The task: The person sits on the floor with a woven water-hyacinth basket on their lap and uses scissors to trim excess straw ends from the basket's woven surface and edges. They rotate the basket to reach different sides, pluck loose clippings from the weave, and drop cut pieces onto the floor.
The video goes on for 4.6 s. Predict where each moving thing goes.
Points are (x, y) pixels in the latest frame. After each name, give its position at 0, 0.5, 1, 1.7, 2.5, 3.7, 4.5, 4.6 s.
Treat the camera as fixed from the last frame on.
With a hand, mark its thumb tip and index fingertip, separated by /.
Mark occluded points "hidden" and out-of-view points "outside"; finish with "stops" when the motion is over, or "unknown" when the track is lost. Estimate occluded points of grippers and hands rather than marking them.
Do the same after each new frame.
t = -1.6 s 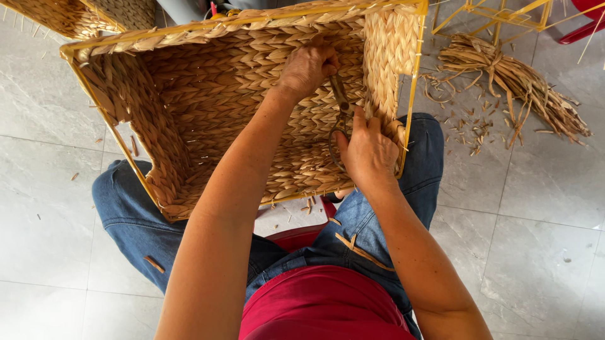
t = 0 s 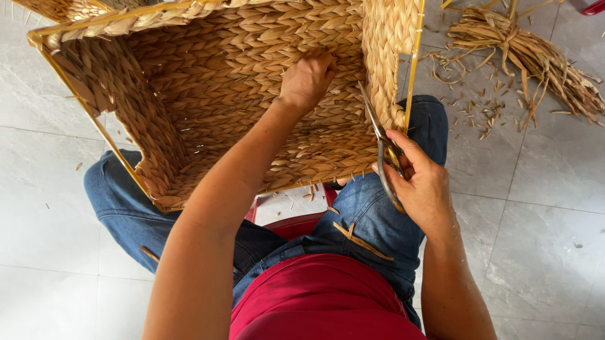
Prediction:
woven water-hyacinth basket: (241, 99) (248, 91) (282, 88) (218, 99) (234, 111) (282, 101) stops
large metal scissors: (382, 140) (407, 149) (501, 88) outside (324, 12) (298, 61) (288, 61) (299, 59)
right hand: (378, 168)/(392, 132) (396, 171)/(413, 147) (460, 119)/(502, 97) outside (352, 22)/(322, 2) (311, 90)/(311, 52) (302, 88)/(294, 52) (307, 86)/(310, 55)

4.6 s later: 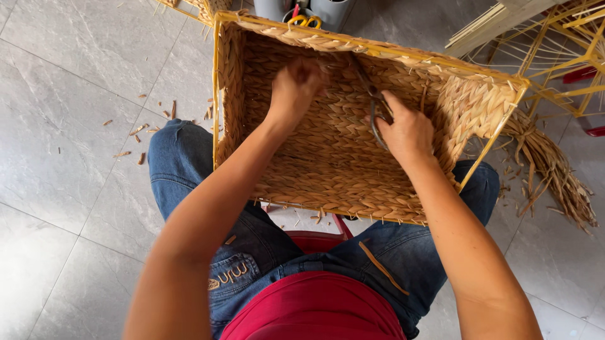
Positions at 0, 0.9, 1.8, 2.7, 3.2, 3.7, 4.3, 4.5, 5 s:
large metal scissors: (372, 93) (352, 102) (328, 84) (323, 83) (359, 103) (378, 105) (346, 109) (346, 108) (340, 105)
short straw clipping: hidden hidden hidden hidden (286, 278) (278, 260) stops
left hand: (321, 75)/(321, 78) (299, 90)/(294, 63) (284, 60)/(281, 59) (278, 56)/(279, 56) (294, 256)/(293, 259) (286, 154)/(289, 144) (293, 103)/(303, 78) (292, 102)/(302, 78) (301, 110)/(304, 78)
right hand: (371, 117)/(383, 92) (360, 130)/(363, 98) (343, 109)/(337, 73) (332, 109)/(326, 72) (360, 131)/(365, 101) (369, 125)/(384, 102) (354, 136)/(354, 105) (352, 133)/(353, 102) (344, 132)/(349, 103)

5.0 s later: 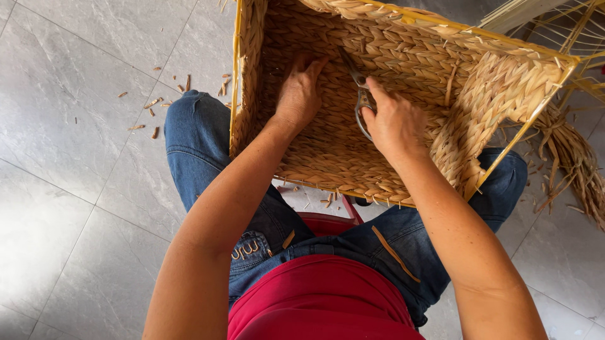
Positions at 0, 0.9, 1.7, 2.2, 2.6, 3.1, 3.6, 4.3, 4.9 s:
large metal scissors: (361, 83) (366, 90) (335, 94) (342, 92) (349, 88) (343, 85) (331, 93) (331, 92) (323, 95)
left hand: (319, 88)/(325, 53) (286, 63)/(282, 25) (290, 65)/(284, 50) (278, 66)/(271, 57) (291, 61)/(290, 54) (291, 68)/(294, 61) (287, 80)/(290, 61) (290, 78)/(293, 61) (291, 77)/(295, 60)
right hand: (364, 112)/(371, 81) (375, 122)/(379, 86) (347, 120)/(341, 86) (342, 115)/(345, 86) (365, 114)/(357, 79) (360, 109)/(349, 77) (343, 116)/(338, 88) (339, 118)/(338, 89) (326, 115)/(327, 85)

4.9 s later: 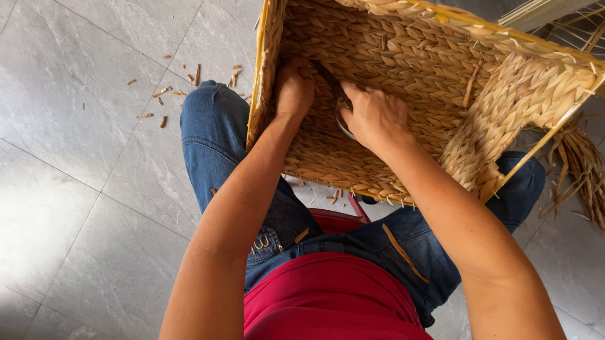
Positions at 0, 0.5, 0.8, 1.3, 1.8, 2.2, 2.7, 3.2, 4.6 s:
woven water-hyacinth basket: (406, 93) (406, 95) (406, 93) (406, 93) (406, 94) (405, 95) (398, 91) (400, 97) (393, 100)
large metal scissors: (338, 91) (344, 90) (338, 88) (343, 88) (328, 89) (360, 113) (384, 116) (364, 68) (364, 91)
left hand: (306, 71)/(311, 54) (303, 70)/(306, 52) (305, 70)/(309, 56) (309, 72)/(310, 54) (310, 70)/(313, 54) (319, 65)/(317, 51) (315, 87)/(310, 55) (306, 40)/(310, 30) (310, 24)/(317, 13)
right hand: (341, 111)/(343, 81) (347, 113)/(349, 83) (339, 104)/(342, 81) (344, 110)/(347, 82) (329, 108)/(339, 88) (359, 138)/(366, 112) (381, 140)/(392, 111) (375, 97)/(373, 60) (363, 114)/(367, 91)

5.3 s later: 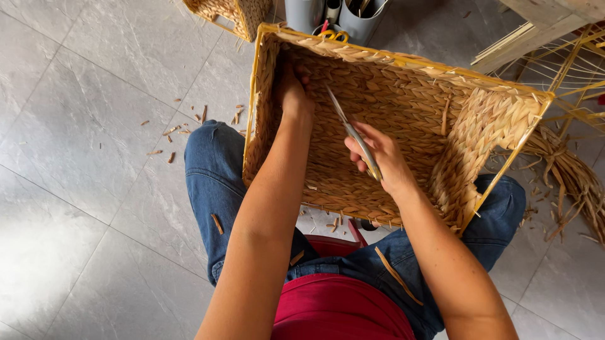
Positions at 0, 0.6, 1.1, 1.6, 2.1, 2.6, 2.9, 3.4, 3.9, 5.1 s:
woven water-hyacinth basket: (380, 127) (390, 126) (391, 125) (393, 126) (388, 127) (388, 129) (387, 129) (388, 128) (380, 130) (371, 118)
large metal scissors: (349, 127) (310, 87) (305, 85) (309, 100) (323, 84) (325, 81) (327, 81) (323, 80) (411, 159) (501, 135)
left hand: (283, 46)/(296, 55) (300, 67)/(322, 79) (304, 67)/(327, 64) (303, 69)/(315, 66) (288, 55)/(295, 64) (289, 58)/(296, 68) (290, 59)/(293, 68) (290, 61)/(290, 69) (237, 137)/(243, 138) (267, 96)/(262, 74)
right hand: (349, 140)/(347, 125) (311, 65)/(311, 91) (305, 75)/(312, 95) (305, 89)/(309, 98) (320, 91)/(322, 93) (323, 89)/(322, 82) (325, 92)/(324, 85) (321, 88)/(319, 86) (425, 180)/(415, 150) (481, 155)/(498, 131)

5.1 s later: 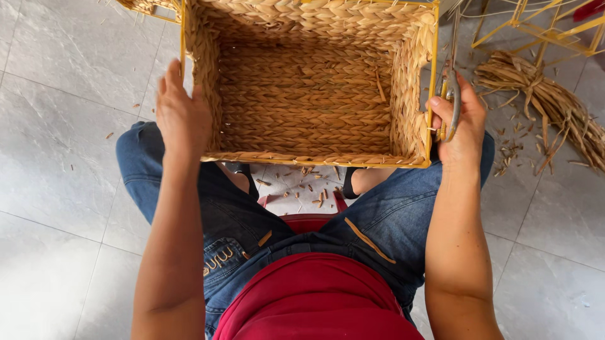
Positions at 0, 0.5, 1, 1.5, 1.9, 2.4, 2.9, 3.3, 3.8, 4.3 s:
woven water-hyacinth basket: (307, 83) (305, 88) (302, 88) (303, 84) (302, 97) (302, 91) (300, 84) (295, 85) (295, 88) (298, 89)
large metal scissors: (449, 74) (446, 83) (440, 81) (450, 80) (475, 98) (475, 94) (465, 93) (462, 94) (464, 95) (452, 148)
long curved straw clipping: (380, 85) (384, 92) (376, 78) (124, 92) stops
left hand: (196, 81)/(184, 58) (372, 104)/(387, 90) (367, 90)/(365, 84) (199, 95)/(187, 73) (186, 131)/(178, 108) (187, 121)/(177, 98) (274, 128)/(276, 119) (406, 105)/(405, 104) (404, 104)/(402, 112) (405, 108)/(401, 111)
right hand: (432, 100)/(447, 71) (432, 106)/(444, 79) (431, 105)/(441, 80) (435, 102)/(448, 76) (453, 127)/(475, 94) (448, 123)/(476, 91) (442, 119)/(468, 89) (439, 121)/(463, 90) (440, 123)/(464, 93) (462, 186)/(472, 142)

